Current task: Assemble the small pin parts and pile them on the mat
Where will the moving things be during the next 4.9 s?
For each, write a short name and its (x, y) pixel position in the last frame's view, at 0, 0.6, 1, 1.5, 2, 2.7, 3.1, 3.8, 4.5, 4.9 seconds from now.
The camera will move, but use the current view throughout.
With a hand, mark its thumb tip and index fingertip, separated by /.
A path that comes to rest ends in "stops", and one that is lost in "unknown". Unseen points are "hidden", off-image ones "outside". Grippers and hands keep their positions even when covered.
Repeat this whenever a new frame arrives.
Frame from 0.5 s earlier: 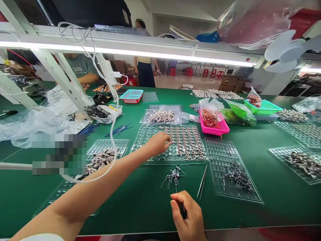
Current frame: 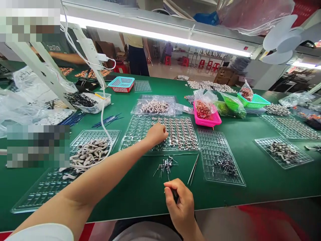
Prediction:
black-handled pick tool: (174, 193) (182, 173) hidden hidden hidden (174, 192) (179, 193) (184, 192) hidden hidden
white earbud shell: hidden hidden hidden (153, 171) (152, 175) (154, 172) (153, 173) (154, 172) (156, 171) (162, 175)
thin dark pin part: hidden hidden hidden (168, 173) (163, 179) (165, 182) (166, 182) (170, 180) (173, 179) (172, 178)
left hand: (167, 134)/(165, 131) (167, 134)/(165, 137) (159, 161)/(162, 162) (153, 170)/(158, 172) (164, 179)/(158, 186) (164, 175)/(160, 184) (163, 179)/(157, 183) (165, 178)/(161, 182) (160, 174)/(164, 176) (163, 177)/(169, 176)
right hand: (169, 191)/(164, 188) (178, 169)/(173, 167) (174, 161)/(171, 162) (174, 174)/(170, 176) (167, 185)/(164, 177) (168, 188)/(166, 188) (171, 187)/(168, 187) (175, 185)/(174, 187) stops

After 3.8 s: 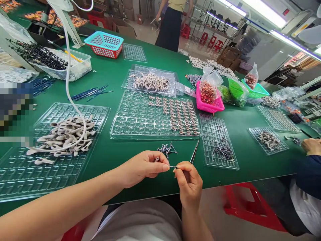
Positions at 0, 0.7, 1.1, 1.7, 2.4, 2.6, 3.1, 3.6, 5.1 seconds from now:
black-handled pick tool: (187, 177) hidden hidden (184, 177) (179, 176) stops
white earbud shell: (157, 159) (159, 157) (164, 160) (164, 161) (167, 165) (167, 166) (167, 166) (170, 165) (167, 163)
left hand: (172, 167)/(165, 169) (165, 161)/(168, 162) (166, 163)/(171, 161) (165, 163)/(170, 159) (164, 165)/(172, 162) (164, 165)/(172, 163) (166, 167)/(173, 160) (168, 166)/(172, 164) (165, 164)/(168, 161)
right hand: (178, 170)/(177, 172) (180, 170)/(179, 171) (179, 170)/(178, 170) (176, 170)/(175, 171) (171, 170)/(170, 174) (170, 170)/(170, 175) (171, 169)/(168, 169) stops

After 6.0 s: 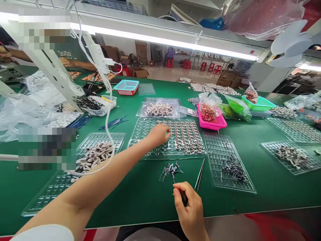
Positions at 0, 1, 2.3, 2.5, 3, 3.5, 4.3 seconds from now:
black-handled pick tool: (183, 196) (180, 182) hidden hidden (184, 196) (183, 196) (187, 197)
white earbud shell: hidden (165, 173) (160, 179) (159, 180) hidden hidden (159, 179)
left hand: (170, 135)/(168, 133) (168, 176)/(170, 171) (162, 185)/(165, 182) (171, 189)/(172, 186) (171, 185)/(168, 190) (170, 180)/(164, 185) (169, 185)/(166, 187)
right hand: (177, 192)/(174, 190) (176, 179)/(175, 179) (177, 185)/(177, 180) (177, 186)/(177, 183) (178, 191)/(175, 186) (176, 190)/(173, 187) (178, 191)/(176, 189)

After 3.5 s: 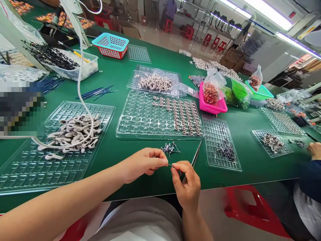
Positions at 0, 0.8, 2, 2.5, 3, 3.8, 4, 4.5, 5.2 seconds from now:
white earbud shell: hidden (159, 161) (166, 159) (165, 159) (165, 160) (168, 165) (169, 165) stops
left hand: (171, 162)/(163, 165) (172, 169)/(165, 168) (169, 163)/(172, 160) (169, 164)/(171, 159) (167, 164)/(166, 161) (170, 170)/(171, 166) (171, 171)/(171, 165) (171, 172)/(172, 169) (170, 171)/(174, 165)

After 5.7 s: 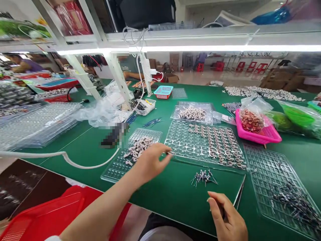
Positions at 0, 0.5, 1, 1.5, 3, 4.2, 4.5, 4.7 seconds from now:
black-handled pick tool: (221, 211) (220, 212) (218, 213) (217, 211) (213, 194) hidden hidden hidden
white earbud shell: (170, 153) (189, 137) (202, 132) hidden hidden hidden hidden hidden
white earbud shell: hidden hidden hidden hidden (200, 173) (204, 185) (201, 185) (200, 185)
left hand: (170, 156)/(171, 153) (189, 139)/(188, 136) (205, 134)/(204, 132) (208, 133)/(207, 130) (201, 176)/(205, 177) (219, 197)/(213, 200) (216, 196)/(209, 202) (216, 196)/(209, 202)
right hand: (212, 202)/(210, 196) (212, 202)/(208, 198) (211, 201)/(206, 199) (210, 201)/(205, 200) (212, 192)/(210, 191) (222, 196)/(220, 194) (219, 201)/(217, 194) (218, 202)/(215, 197)

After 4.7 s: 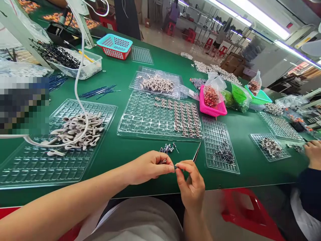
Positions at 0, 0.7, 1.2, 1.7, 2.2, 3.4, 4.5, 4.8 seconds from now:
black-handled pick tool: hidden (183, 175) (187, 176) hidden hidden (190, 176) (185, 176) (185, 176)
white earbud shell: (164, 161) (163, 159) (164, 159) (166, 161) (166, 159) (169, 157) (172, 161) (172, 162)
thin dark pin part: (175, 167) (173, 164) (176, 165) (177, 167) (179, 164) (179, 161) (176, 164) hidden
left hand: (178, 168)/(171, 174) (172, 162)/(169, 169) (176, 165)/(169, 169) (179, 169)/(172, 171) (172, 161)/(170, 163) (174, 159)/(175, 159) (171, 163)/(174, 160) (172, 164)/(174, 162)

